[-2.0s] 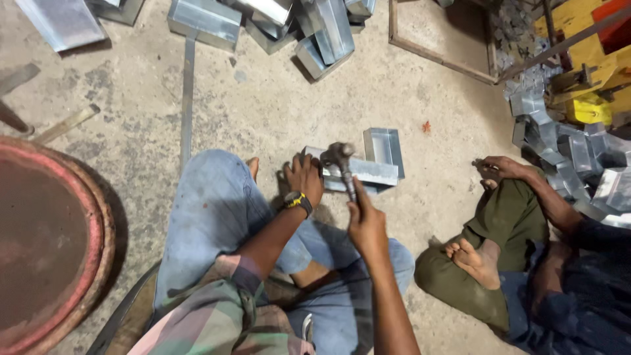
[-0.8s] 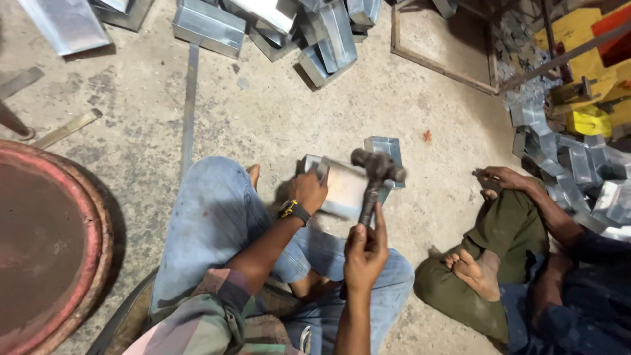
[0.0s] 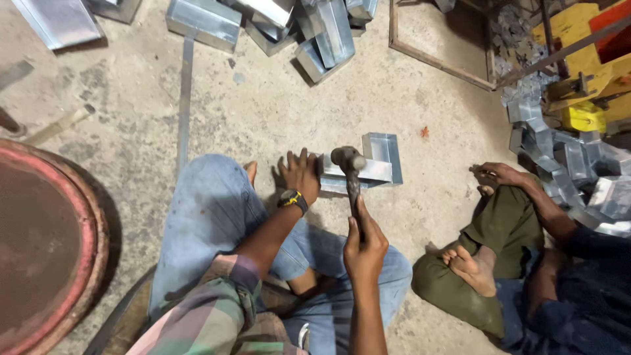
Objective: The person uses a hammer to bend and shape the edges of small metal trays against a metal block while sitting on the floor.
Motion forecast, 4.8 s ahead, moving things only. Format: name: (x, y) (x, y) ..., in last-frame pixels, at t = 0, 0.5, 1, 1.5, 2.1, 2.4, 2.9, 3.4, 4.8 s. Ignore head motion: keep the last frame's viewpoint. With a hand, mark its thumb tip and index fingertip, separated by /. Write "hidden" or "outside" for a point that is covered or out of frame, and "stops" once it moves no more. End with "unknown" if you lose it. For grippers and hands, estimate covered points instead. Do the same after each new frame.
ball-peen hammer: (352, 182) (341, 181) (394, 202) (392, 210) (388, 226) (388, 223) (385, 222) (407, 218) (383, 196)
galvanized metal tray: (357, 174) (354, 171) (337, 164) hidden hidden hidden hidden hidden hidden
galvanized metal tray: (383, 155) (383, 155) (383, 155) (383, 155) (383, 155) (383, 155) (361, 140) (335, 175) (331, 176)
left hand: (312, 172)/(310, 155) (313, 173)/(311, 153) (314, 178)/(310, 185) (376, 46)/(359, 32) (302, 145)/(292, 135) (368, 192)/(374, 173) (363, 181)/(366, 175) (350, 173)/(339, 143) (333, 184)/(338, 149)
right hand: (351, 223)/(358, 200) (335, 221)/(345, 200) (379, 226)/(393, 214) (379, 233)/(392, 223) (372, 234)/(388, 232) (372, 233)/(387, 231) (370, 233)/(385, 231) (385, 242)/(407, 232) (369, 216)/(384, 201)

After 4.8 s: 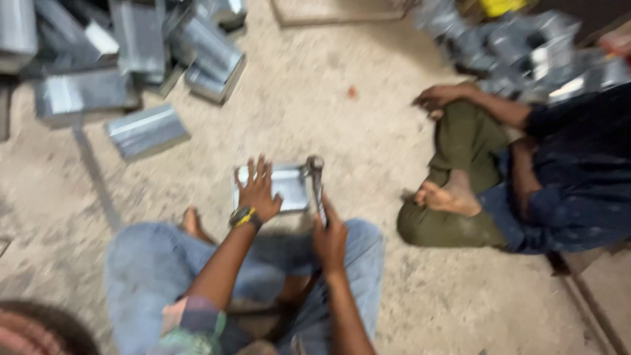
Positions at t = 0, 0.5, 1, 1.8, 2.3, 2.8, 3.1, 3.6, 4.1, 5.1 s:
ball-peen hammer: (317, 187) (341, 194) (349, 196) (325, 196) (324, 190) (348, 185) (360, 182) (321, 193) (342, 195) (280, 186)
galvanized metal tray: (276, 187) (279, 189) (279, 174) (277, 176) (272, 191) (273, 186) (273, 186) (273, 187) (275, 187) (284, 183)
left hand: (279, 195)/(267, 161) (267, 171)/(262, 172) (280, 181)/(264, 146) (282, 187)/(260, 150) (271, 198)/(257, 172) (276, 191)/(275, 174) (274, 189)/(273, 174) (271, 186)/(273, 175) (250, 187)/(240, 161) (260, 195)/(252, 187)
right hand: (314, 213)/(322, 192) (333, 215)/(345, 198) (343, 227)/(357, 207) (323, 219)/(331, 198) (323, 216)/(331, 196) (344, 222)/(356, 200) (340, 214)/(356, 196) (322, 225)/(331, 202) (340, 229)/(351, 206) (282, 217)/(288, 188)

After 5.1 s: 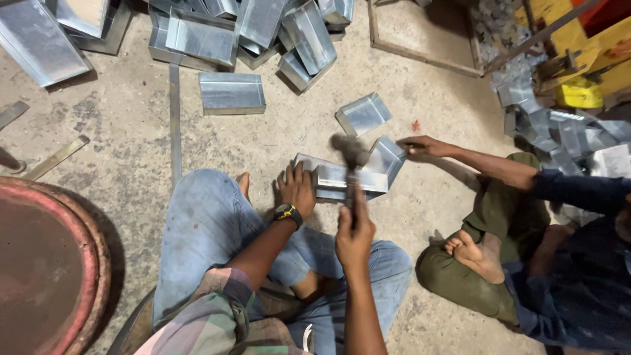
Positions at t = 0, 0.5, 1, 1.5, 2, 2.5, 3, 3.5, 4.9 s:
ball-peen hammer: (352, 177) (418, 189) (407, 202) (484, 224) (393, 200) (384, 206) (388, 200) (394, 220) (374, 220)
galvanized metal tray: (363, 114) (363, 114) (363, 114) (363, 114) (363, 114) (363, 114) (363, 114) (363, 114) (341, 144)
left hand: (311, 181)/(306, 171) (327, 165)/(328, 158) (306, 167)/(313, 153) (330, 178)/(329, 161) (324, 175)/(327, 164) (330, 172)/(334, 161) (321, 179)/(318, 166) outside (311, 159)/(311, 157)
right hand: (342, 206)/(358, 182) (402, 229)/(418, 209) (396, 234)/(410, 214) (436, 239)/(451, 242) (374, 226)/(391, 213) (369, 232)/(382, 218) (376, 230)/(392, 214) (380, 239)/(395, 231) (363, 237)/(376, 226)

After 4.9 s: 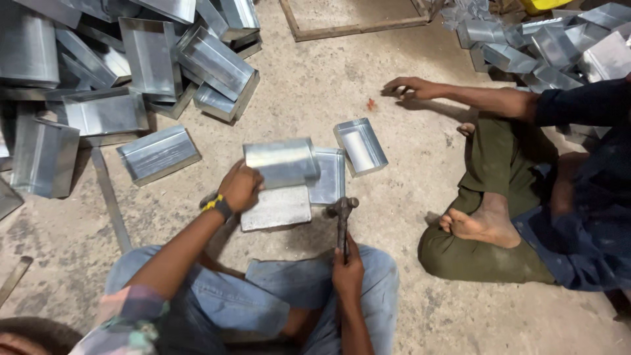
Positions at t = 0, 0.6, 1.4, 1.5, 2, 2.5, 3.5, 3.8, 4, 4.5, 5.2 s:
ball-peen hammer: (342, 227) (367, 213) (390, 219) (371, 213) (350, 208) (345, 212) (341, 216) (371, 210) (321, 205) (368, 210) (432, 257)
galvanized metal tray: (281, 163) (286, 187) (283, 206) (282, 209) (283, 211) (288, 200) (276, 182) (278, 206) (275, 206) (282, 200) (283, 206)
left hand: (256, 190)/(255, 188) (290, 182)/(271, 155) (284, 209)/(270, 176) (284, 212)/(270, 178) (285, 212)/(271, 178) (270, 183)/(270, 173) (298, 188)/(281, 154) (298, 216)/(282, 179) (298, 213)/(283, 178) (284, 196)/(288, 186) (253, 202)/(229, 183)
right hand: (337, 248)/(347, 232) (353, 255)/(372, 233) (359, 262)/(382, 246) (345, 246)/(361, 232) (341, 248)/(356, 227) (344, 243)/(352, 225) (338, 249)/(346, 229) (352, 252)/(369, 233) (322, 236)/(329, 215) (360, 253)/(374, 229) (395, 295)/(425, 280)

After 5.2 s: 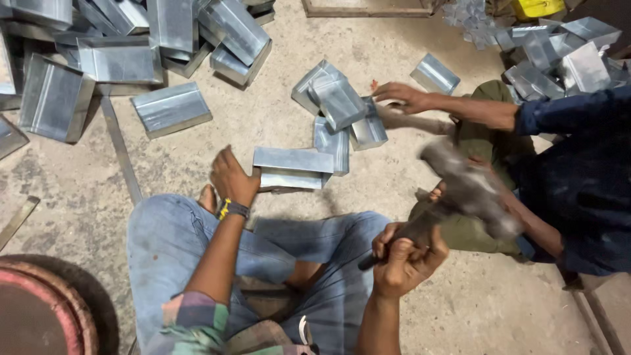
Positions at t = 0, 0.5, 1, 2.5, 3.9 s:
ball-peen hammer: (439, 210) (367, 175) (298, 172) (340, 158) (338, 173)
galvanized metal tray: (293, 168) (301, 156) (290, 160) (296, 157) (281, 164)
left hand: (261, 164)/(240, 143) (266, 176)/(258, 161) (267, 176)/(257, 155) (279, 156)/(283, 132) (275, 166)/(273, 151)
right hand: (403, 242)/(430, 230) (343, 221)/(363, 200) (299, 204)/(308, 178) (345, 197)/(354, 172) (334, 201)/(345, 180)

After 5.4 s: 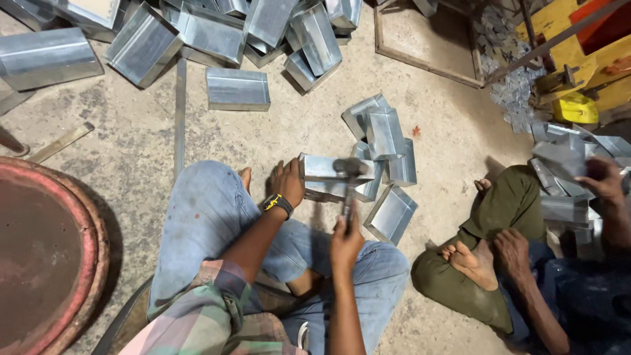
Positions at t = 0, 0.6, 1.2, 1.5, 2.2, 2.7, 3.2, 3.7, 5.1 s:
ball-peen hammer: (350, 189) (402, 180) (373, 222) (370, 225) (360, 226) (357, 218) (353, 221) (406, 207) (421, 208)
galvanized metal tray: (333, 174) (351, 176) (309, 195) (289, 101) outside stops
galvanized metal tray: (562, 161) (562, 161) (562, 161) (562, 161) (562, 161) (433, 181) (439, 186) (385, 160) (372, 175)
left hand: (301, 177)/(296, 158) (347, 160)/(347, 155) (282, 176)/(279, 166) (259, 104)/(264, 103) (342, 161)/(346, 143) (379, 190)/(376, 192) (321, 196)/(322, 196) (347, 165)/(337, 136) (335, 199)/(331, 168)
right hand: (340, 217)/(355, 198) (396, 218)/(416, 198) (366, 241)/(379, 228) (365, 243)/(375, 229) (355, 247)/(363, 232) (352, 244)/(358, 225) (347, 243)/(354, 227) (388, 236)/(406, 225) (395, 233)/(418, 221)

